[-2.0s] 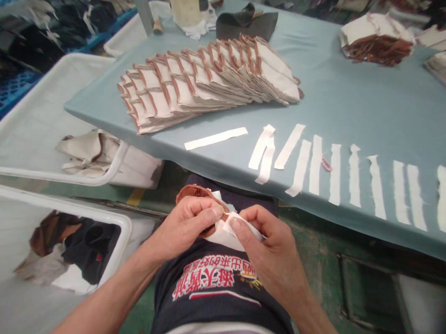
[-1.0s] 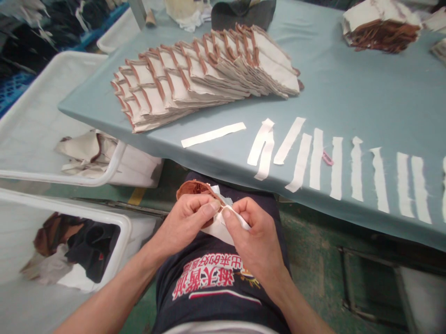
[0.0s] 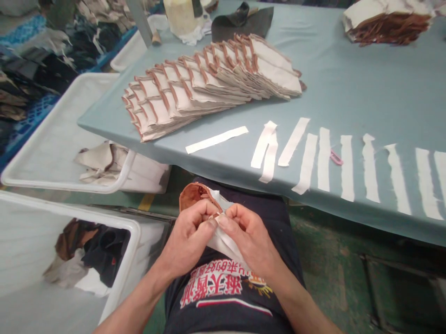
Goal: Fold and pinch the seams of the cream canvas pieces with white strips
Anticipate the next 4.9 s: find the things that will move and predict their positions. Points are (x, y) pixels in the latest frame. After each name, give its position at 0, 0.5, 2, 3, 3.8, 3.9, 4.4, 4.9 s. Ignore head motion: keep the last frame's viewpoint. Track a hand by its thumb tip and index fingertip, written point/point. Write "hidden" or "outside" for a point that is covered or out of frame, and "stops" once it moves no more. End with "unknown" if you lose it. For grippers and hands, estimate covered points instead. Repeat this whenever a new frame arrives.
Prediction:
cream canvas pouch with brown lining: (213, 218) (211, 230) (214, 283) (219, 307) (222, 295) (222, 295) (222, 286) (227, 277)
white fabric strip: (226, 239) (225, 251) (195, 285) (195, 299) (200, 288) (203, 291) (216, 295) (220, 288)
left hand: (217, 221)/(216, 231) (223, 226)/(214, 237) (191, 267)/(186, 272) (195, 284)/(189, 280) (205, 265)/(193, 272) (204, 261)/(194, 275) (206, 249)/(203, 268) (211, 243)/(214, 255)
right hand: (218, 217)/(228, 230) (223, 222)/(230, 239) (205, 258)/(204, 268) (212, 259)/(210, 275) (220, 254)/(221, 269) (221, 254)/(221, 268) (224, 253)/(225, 257) (236, 244)/(230, 252)

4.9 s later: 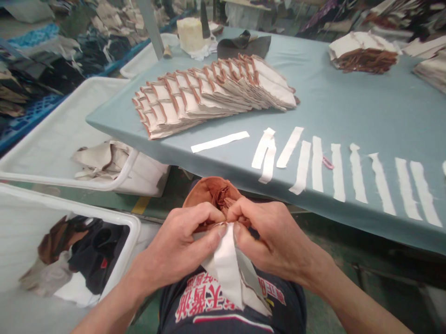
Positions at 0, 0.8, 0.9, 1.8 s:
cream canvas pouch with brown lining: (233, 255) (244, 250) (243, 250) (244, 256)
white fabric strip: (227, 264) (233, 261) (232, 263) (236, 267)
left hand: (218, 226)/(221, 237) (222, 230)/(234, 227) (223, 232)/(234, 229) (235, 233)/(229, 242)
right hand: (242, 226)/(236, 233) (242, 228)/(246, 231) (240, 230)/(245, 232) (250, 234)/(251, 245)

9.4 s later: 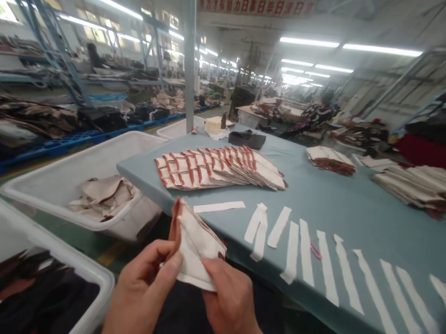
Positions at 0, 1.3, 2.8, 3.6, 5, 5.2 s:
cream canvas pouch with brown lining: (197, 246) (232, 309) (222, 306) (220, 294) (194, 270) (197, 269)

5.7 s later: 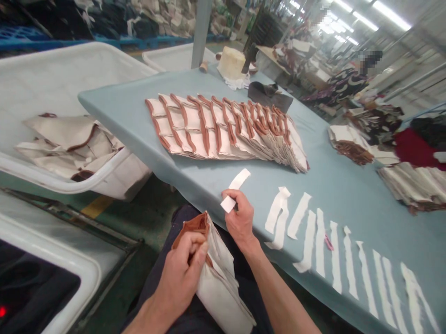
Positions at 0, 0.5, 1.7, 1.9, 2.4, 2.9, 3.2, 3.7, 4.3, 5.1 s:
cream canvas pouch with brown lining: (216, 274) (246, 289) outside outside outside (272, 323) (276, 330) (267, 325) (252, 312) (241, 304)
white fabric strip: (235, 189) (261, 264) outside outside (278, 311) outside outside (277, 329) (265, 319) (259, 313)
left hand: (207, 244)/(206, 250) (246, 255)/(254, 245) outside outside outside (288, 331)/outside outside (301, 333)/outside (274, 318)/outside (261, 331)/outside
right hand: (228, 198)/(224, 197) (296, 262)/(282, 272) outside outside (296, 315)/(281, 327) outside outside (288, 333)/outside (271, 323)/outside (262, 318)/(266, 333)

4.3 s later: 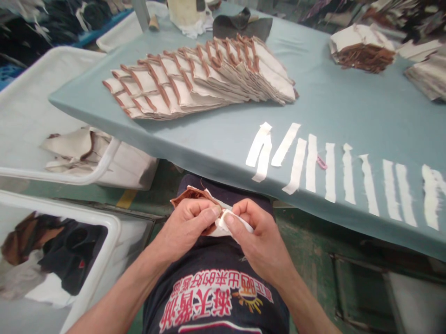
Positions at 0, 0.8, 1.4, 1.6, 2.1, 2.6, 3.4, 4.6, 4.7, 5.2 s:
cream canvas pouch with brown lining: (209, 212) (201, 209) (211, 213) (208, 212) (228, 248) (228, 239) (226, 241) (237, 251) (239, 249) (218, 245)
white fabric strip: (233, 221) (228, 219) (229, 244) (227, 247) (235, 279) (225, 275) (218, 272) (216, 317) (220, 316) (186, 279)
left hand: (224, 209)/(206, 230) (215, 220)/(215, 226) (214, 223)/(216, 230) (216, 218)/(215, 224) (223, 233)/(233, 244) (203, 229)/(216, 235) (213, 226)/(232, 229) (243, 280)/(198, 264) (232, 268)/(197, 272) (182, 215)/(159, 233)
right hand: (226, 215)/(233, 226) (219, 214)/(227, 225) (223, 216)/(226, 229) (224, 210)/(229, 226) (234, 237)/(235, 208) (231, 227)/(251, 238) (230, 227)/(236, 230) (231, 255)/(239, 275) (231, 258)/(237, 273) (243, 227)/(254, 235)

